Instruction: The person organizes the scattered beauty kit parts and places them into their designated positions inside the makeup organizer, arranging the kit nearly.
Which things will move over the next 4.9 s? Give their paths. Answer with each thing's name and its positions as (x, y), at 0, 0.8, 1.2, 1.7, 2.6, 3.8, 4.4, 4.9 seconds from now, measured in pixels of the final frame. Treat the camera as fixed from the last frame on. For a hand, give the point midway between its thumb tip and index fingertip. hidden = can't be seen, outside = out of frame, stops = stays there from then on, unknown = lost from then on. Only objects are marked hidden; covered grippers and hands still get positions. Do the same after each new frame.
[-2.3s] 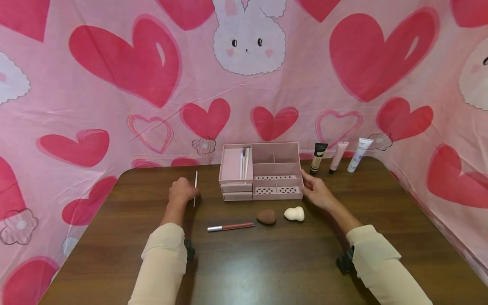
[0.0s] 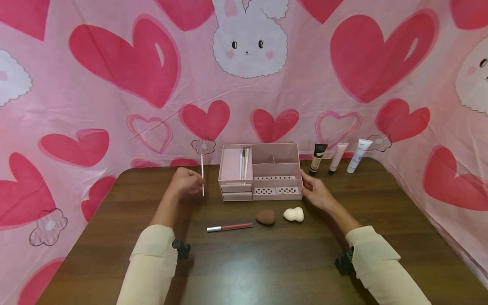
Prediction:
thin pale pink makeup brush: (203, 174) (215, 157) (222, 154) (228, 157) (235, 161) (237, 164) stops
left hand: (202, 182) (216, 164) (223, 161) (229, 163) (233, 169) (238, 170) (233, 166) (222, 163)

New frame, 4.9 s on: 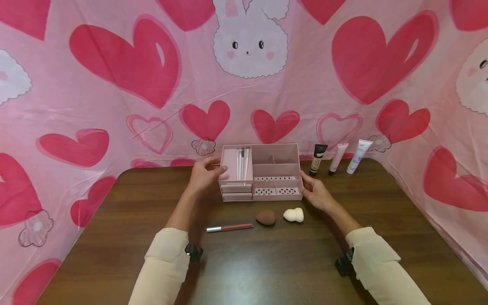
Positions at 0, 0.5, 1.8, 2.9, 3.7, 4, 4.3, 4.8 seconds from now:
right hand: (301, 181) (301, 180) (301, 181) (276, 197) (239, 224) (234, 228) (228, 231) (228, 232)

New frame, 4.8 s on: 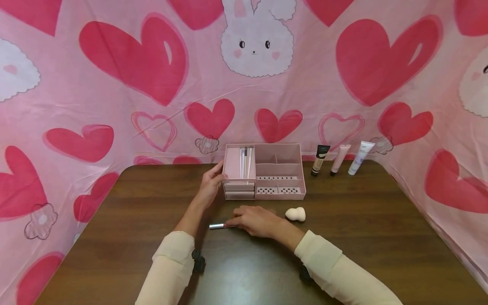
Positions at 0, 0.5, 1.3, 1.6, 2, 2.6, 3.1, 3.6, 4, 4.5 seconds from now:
red lip pencil with silver cap: (230, 225) (231, 224) (239, 214) (245, 208) (254, 197) (268, 180) (275, 172) (276, 170) (276, 173) (276, 175)
right hand: (230, 229) (232, 227) (242, 218) (247, 210) (255, 200) (270, 183) (277, 173) stops

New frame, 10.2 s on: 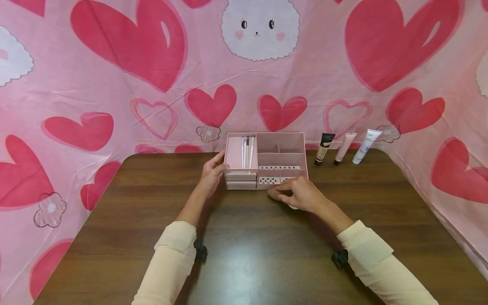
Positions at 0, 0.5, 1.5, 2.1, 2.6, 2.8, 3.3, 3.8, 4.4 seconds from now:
brown makeup sponge: (275, 193) (275, 185) (270, 176) stops
right hand: (276, 195) (277, 186) (273, 176) (269, 179) (270, 180) (270, 179) (270, 180) (271, 179) (280, 179)

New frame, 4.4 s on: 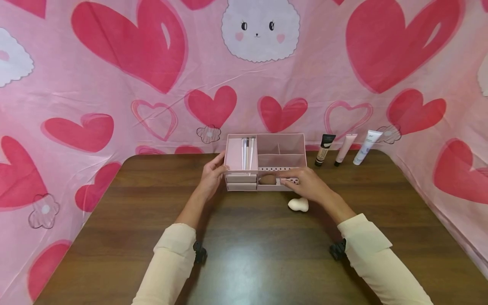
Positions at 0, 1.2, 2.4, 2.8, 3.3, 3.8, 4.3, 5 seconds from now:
cream gourd-shaped makeup sponge: (298, 205) (298, 205) (298, 202) (297, 194) (295, 178) (291, 176) (290, 178) (289, 179)
right hand: (280, 181) (299, 207) (302, 205) (299, 195) (297, 180) (293, 177) (291, 178) (289, 180)

